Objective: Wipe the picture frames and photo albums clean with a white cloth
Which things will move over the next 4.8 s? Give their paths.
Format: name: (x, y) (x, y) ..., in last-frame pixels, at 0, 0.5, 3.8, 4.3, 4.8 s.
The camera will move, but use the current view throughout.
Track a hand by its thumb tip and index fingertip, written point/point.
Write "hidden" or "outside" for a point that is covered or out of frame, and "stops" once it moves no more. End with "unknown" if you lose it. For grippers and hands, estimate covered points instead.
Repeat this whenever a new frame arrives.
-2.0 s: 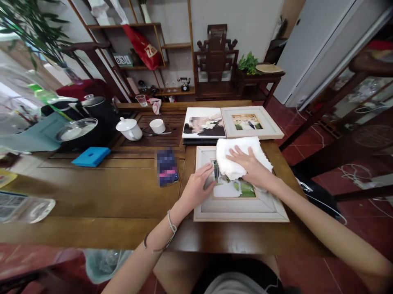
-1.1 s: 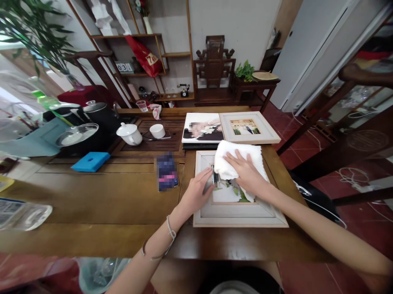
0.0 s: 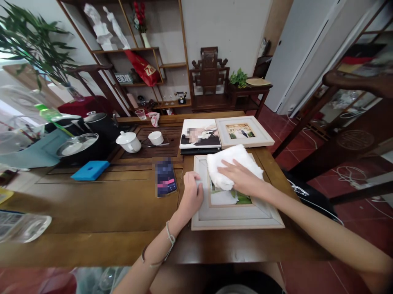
white cloth: (232, 167) (222, 199) (298, 219) stops
picture frame with green garden wedding photo: (232, 190) (232, 190) (247, 137) (245, 135) (242, 133)
picture frame with golden hall wedding photo: (241, 131) (241, 131) (195, 153) (225, 198) (221, 203)
left hand: (199, 185)/(200, 181) (199, 178)/(197, 173) (167, 183)/(162, 171) (199, 234)/(187, 215) (199, 242)/(188, 223)
right hand: (239, 181)/(218, 172) (235, 220)/(205, 207) (269, 146)/(273, 143) unknown

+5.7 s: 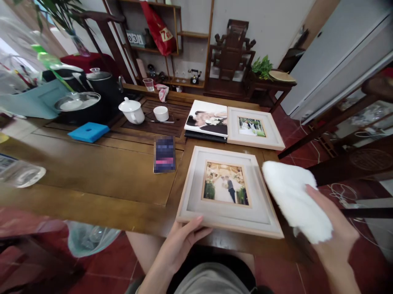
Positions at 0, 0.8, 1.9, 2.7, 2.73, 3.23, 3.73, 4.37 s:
white cloth: (296, 198) (260, 192) (252, 162) (249, 189) (250, 182) (250, 177) (252, 164) hidden
left hand: (200, 215)/(198, 200) (202, 179)/(205, 163) (203, 173)/(210, 161) stops
right hand: (303, 211)/(309, 192) (266, 207)/(255, 191) (258, 175)/(251, 161) (260, 206)/(236, 185) (259, 199)/(238, 180) (250, 198)/(231, 176) (251, 180)/(239, 158) unknown

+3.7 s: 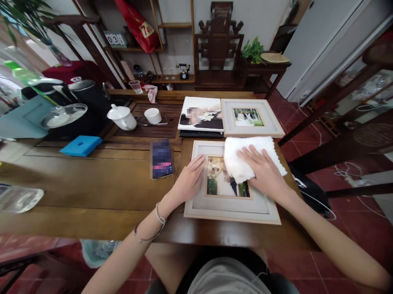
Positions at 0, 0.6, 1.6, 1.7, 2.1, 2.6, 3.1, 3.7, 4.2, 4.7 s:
white cloth: (252, 158) hidden (273, 196) (267, 179) (246, 193) (243, 151) (249, 224) (212, 151) (266, 158) (264, 179)
left hand: (203, 172)/(211, 160) (205, 171)/(211, 160) (207, 174)/(212, 162) (206, 173)/(212, 162) (206, 171)/(213, 161) (206, 172)/(212, 162) (205, 172)/(213, 162) (207, 173)/(211, 169) (206, 174)/(213, 161) (205, 173)/(213, 162)

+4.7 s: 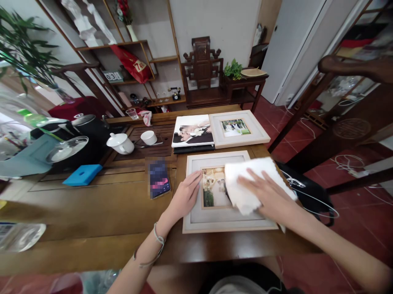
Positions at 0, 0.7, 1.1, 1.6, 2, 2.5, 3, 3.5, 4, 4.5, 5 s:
white cloth: (254, 184) (259, 216) (241, 156) (247, 216) (236, 154) (245, 238) (236, 158) (242, 198) (231, 180) (246, 167) (218, 206)
right hand: (267, 204)/(238, 182) (282, 235)/(239, 210) (240, 172)/(224, 156) (271, 239)/(228, 215) (235, 172)/(222, 151) (264, 264)/(219, 230) (232, 175)/(219, 156) (254, 220)/(222, 199) (234, 202)/(212, 182) (253, 187)/(231, 169) (203, 221)/(199, 199)

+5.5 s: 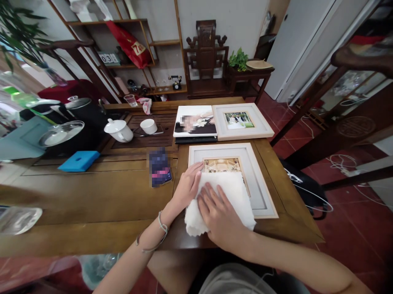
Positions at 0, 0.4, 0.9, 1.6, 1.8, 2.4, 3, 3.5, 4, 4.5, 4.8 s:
white cloth: (220, 203) (239, 207) (227, 207) (249, 167) (224, 164) (245, 154) (206, 153) (253, 150) (255, 201) (243, 149) (246, 198)
left hand: (200, 172)/(207, 165) (202, 173)/(208, 166) (201, 172)/(208, 166) (204, 178)/(208, 167) (206, 179)/(209, 171) (205, 179)/(209, 171) (205, 180)/(210, 174) (205, 179)/(208, 168) (204, 179)/(207, 164) (200, 175)/(206, 164) (199, 174)/(206, 164)
right hand: (204, 220)/(198, 197) (234, 227)/(216, 206) (224, 232)/(206, 204) (247, 181)/(230, 164) (218, 167)/(206, 155) (248, 169)/(229, 159) (207, 163)/(195, 153) (254, 155)/(238, 147) (272, 219)/(233, 198) (240, 164)/(226, 147) (263, 212)/(225, 199)

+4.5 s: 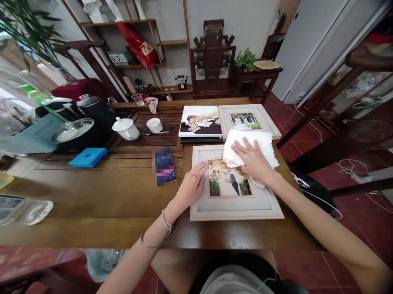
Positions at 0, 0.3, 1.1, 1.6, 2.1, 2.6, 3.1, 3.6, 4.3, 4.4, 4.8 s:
white cloth: (249, 150) (251, 201) (247, 209) (226, 195) (260, 162) (269, 197) (248, 147) (267, 219) (253, 171) (258, 198) (253, 175)
right hand: (245, 165)/(232, 148) (269, 216)/(230, 201) (256, 224)/(222, 208) (221, 216)/(205, 193) (269, 175)/(245, 161) (275, 215)/(244, 194) (246, 162)/(233, 146) (289, 235)/(241, 214) (256, 190)/(232, 173) (270, 217)/(234, 195) (252, 187)/(229, 168)

